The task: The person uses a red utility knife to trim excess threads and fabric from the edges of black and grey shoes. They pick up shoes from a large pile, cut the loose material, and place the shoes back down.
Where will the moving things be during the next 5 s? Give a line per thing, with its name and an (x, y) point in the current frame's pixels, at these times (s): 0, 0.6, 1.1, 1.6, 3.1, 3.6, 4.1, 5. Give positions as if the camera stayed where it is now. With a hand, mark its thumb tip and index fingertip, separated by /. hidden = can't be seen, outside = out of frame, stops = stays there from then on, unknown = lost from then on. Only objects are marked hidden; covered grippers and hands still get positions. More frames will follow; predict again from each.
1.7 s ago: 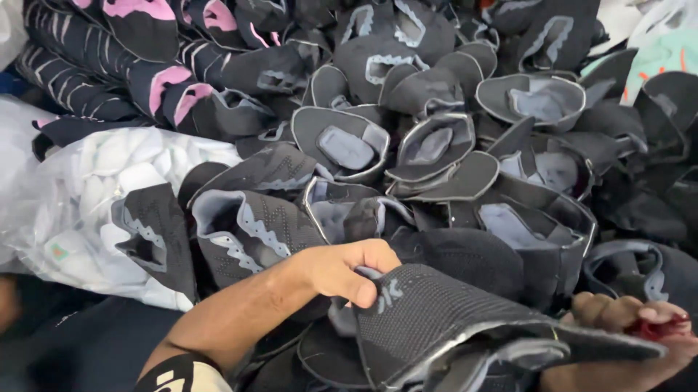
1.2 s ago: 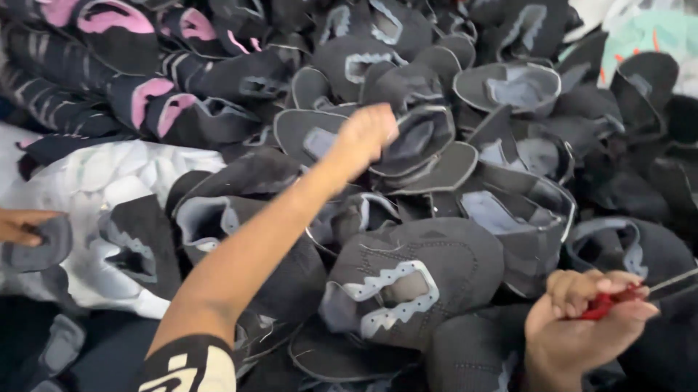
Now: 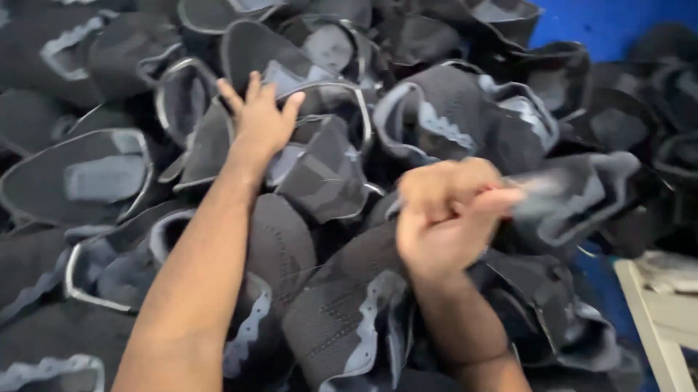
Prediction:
red thread snips: (529, 193) (512, 159) (514, 131) (629, 118) (608, 256) (620, 250) (590, 226) (462, 121)
black and grey shoe upper: hidden hidden hidden hidden hidden hidden outside (378, 83)
left hand: (300, 99)/(273, 87) (295, 103)/(271, 90) (302, 105)/(279, 88) (300, 107)/(279, 87) (313, 148)/(296, 107) unknown
right hand: (527, 202)/(459, 206) (478, 173)/(512, 175) (477, 138)/(498, 140) (585, 134)/(624, 143) (580, 245)/(583, 261) (597, 239)/(597, 250) (626, 199)/(626, 220) (446, 90)/(440, 105)

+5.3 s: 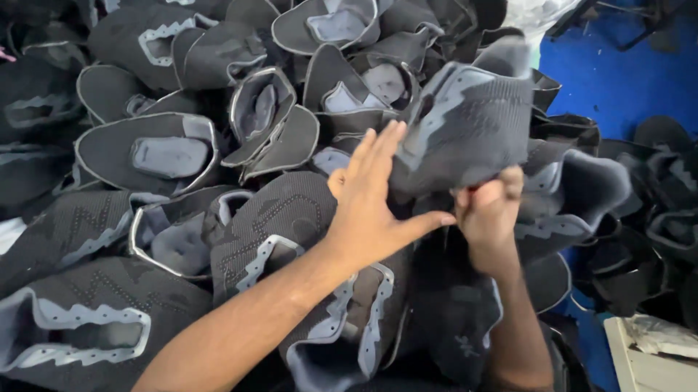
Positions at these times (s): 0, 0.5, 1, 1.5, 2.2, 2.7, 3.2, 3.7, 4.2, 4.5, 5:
red thread snips: (504, 196) (407, 229) (391, 222) (401, 232) (399, 213) (386, 224) (406, 218) (412, 221) (427, 203) (449, 193) (342, 178)
black and grey shoe upper: (467, 125) (315, 95) (293, 110) (300, 114) (282, 119) (279, 112) (314, 114) (360, 123) (259, 147) (270, 133) (254, 155)
left hand: (438, 222)/(393, 128) (355, 185)/(348, 157) (358, 185)/(344, 162) (367, 194)/(347, 163) (345, 192)/(329, 148) (347, 212)/(327, 155) (346, 214)/(316, 156) (350, 219)/(356, 192) (275, 184)/(291, 151) (313, 207)/(314, 160) (252, 194)/(281, 161)
right hand: (496, 179)/(478, 160) (431, 238)/(415, 175) (376, 232)/(393, 197) (386, 242)/(409, 234) (389, 221)/(407, 207) (375, 236)/(391, 211) (391, 232)/(420, 224) (388, 215)/(404, 209) (414, 212)/(433, 203) (432, 215)/(435, 196) (339, 197)/(335, 191)

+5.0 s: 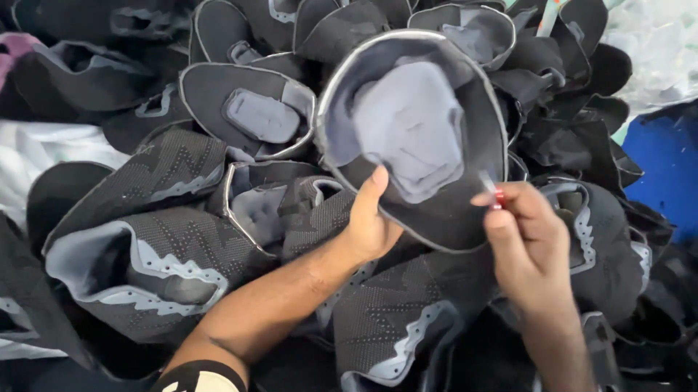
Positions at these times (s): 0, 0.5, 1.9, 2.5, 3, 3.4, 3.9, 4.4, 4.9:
red thread snips: (494, 194) (468, 212) (461, 218) (467, 222) (481, 215) (486, 206) (490, 210) (501, 259) (465, 248)
black and grey shoe upper: (412, 139) (413, 142) (404, 139) (419, 144) (427, 145) (418, 140) (435, 146) (441, 147) (424, 140)
left hand: (398, 179)/(434, 154) (404, 183)/(429, 160) (405, 193)/(427, 163) (410, 199)/(448, 184) (410, 187)/(441, 171) (408, 193)/(433, 169) (416, 203)/(432, 173) (443, 229)/(457, 179) (444, 224)/(457, 177)
right hand: (485, 212)/(478, 203) (457, 225)/(482, 212) (448, 227)/(471, 220) (452, 233)/(477, 228) (481, 226)/(481, 232) (474, 215)/(490, 218) (487, 221)/(491, 227) (461, 228)/(502, 187) (464, 230)/(463, 221)

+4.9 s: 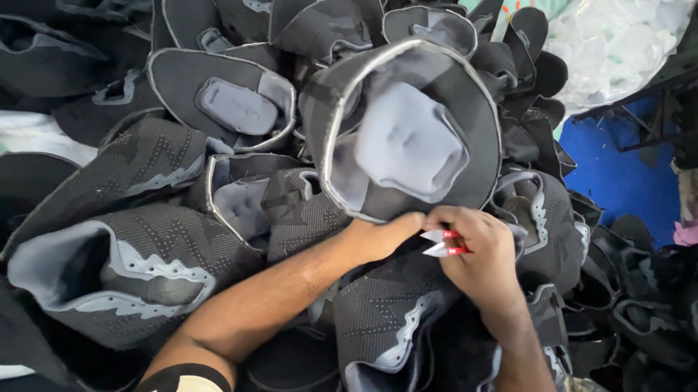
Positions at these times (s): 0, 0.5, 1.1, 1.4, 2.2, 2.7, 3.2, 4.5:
red thread snips: (445, 243) (594, 221) (523, 255) (540, 256) (521, 255) (426, 247) (484, 308) (416, 256)
black and grey shoe upper: (404, 136) (437, 162) (444, 181) (434, 213) (346, 194) (345, 216) (332, 217) (382, 231)
left hand: (424, 220)/(436, 174) (409, 229)/(436, 189) (345, 164)/(414, 173) (323, 148)/(400, 160) (343, 158)/(391, 164) (309, 131)/(393, 149) (305, 141)/(359, 168) (345, 189)/(402, 182)
right hand: (443, 225)/(442, 216) (582, 242)/(547, 204) (485, 251)/(484, 229) (493, 265)/(474, 240) (479, 273)/(470, 267) (401, 250)/(414, 195) (469, 343)/(466, 316) (414, 250)/(413, 239)

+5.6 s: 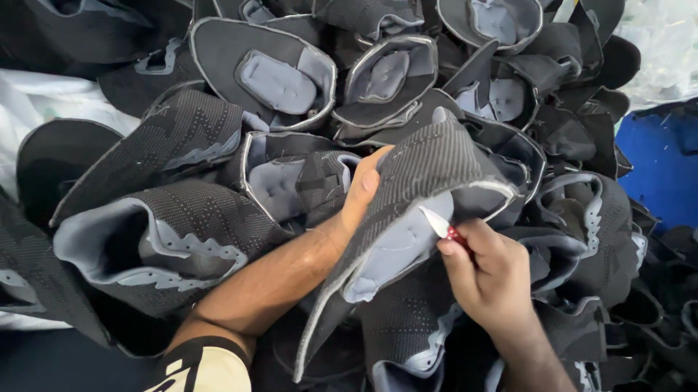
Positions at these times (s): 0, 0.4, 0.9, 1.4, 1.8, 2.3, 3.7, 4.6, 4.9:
red thread snips: (447, 231) (441, 237) (461, 239) (443, 237) (541, 240) (525, 248) (508, 260) (436, 239) (435, 236)
black and grey shoe upper: (406, 212) (389, 213) (424, 212) (412, 217) (391, 219) (389, 222) (384, 220) (388, 218) (397, 220)
left hand: (368, 180)/(429, 165) (365, 171)/(419, 158) (378, 172)/(428, 160) (370, 166)/(430, 168) (378, 165)/(434, 164) (369, 148)/(422, 182) (368, 139)/(417, 181) (363, 141)/(417, 181) (371, 148)/(423, 186)
right hand: (446, 242)/(456, 241) (441, 254)/(454, 251) (467, 252)/(464, 253) (442, 251)/(450, 247) (540, 258)/(505, 263) (506, 261)/(487, 255) (504, 262)/(490, 252) (430, 257)/(452, 241) (432, 255)/(450, 246)

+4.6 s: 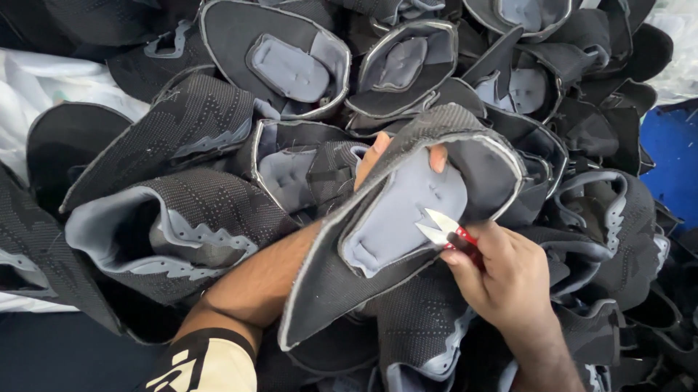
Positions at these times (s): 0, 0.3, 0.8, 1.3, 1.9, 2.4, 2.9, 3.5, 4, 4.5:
red thread snips: (450, 234) (449, 232) (525, 234) (462, 241) (592, 253) (596, 277) outside (584, 240) (581, 260) (640, 294)
black and grey shoe upper: (401, 212) (411, 214) (404, 213) (421, 209) (363, 200) (449, 213) (477, 246) (521, 215) (560, 264) (575, 245)
left hand: (377, 131)/(433, 174) (385, 139)/(439, 179) (387, 133)/(460, 169) (404, 148)/(463, 165) (414, 141)/(469, 158) (395, 143)/(431, 161) (530, 150)/(577, 186) (452, 117)/(537, 154) (527, 160)/(561, 181) (621, 187)/(595, 166)
right hand: (444, 253)/(467, 237) (445, 251)/(465, 242) (535, 255)/(512, 239) (464, 243)/(467, 188) (549, 225)/(531, 220) (546, 260)/(562, 258) outside/(670, 287) (571, 237)/(595, 235) (567, 242)/(583, 242) (638, 343)/(606, 301)

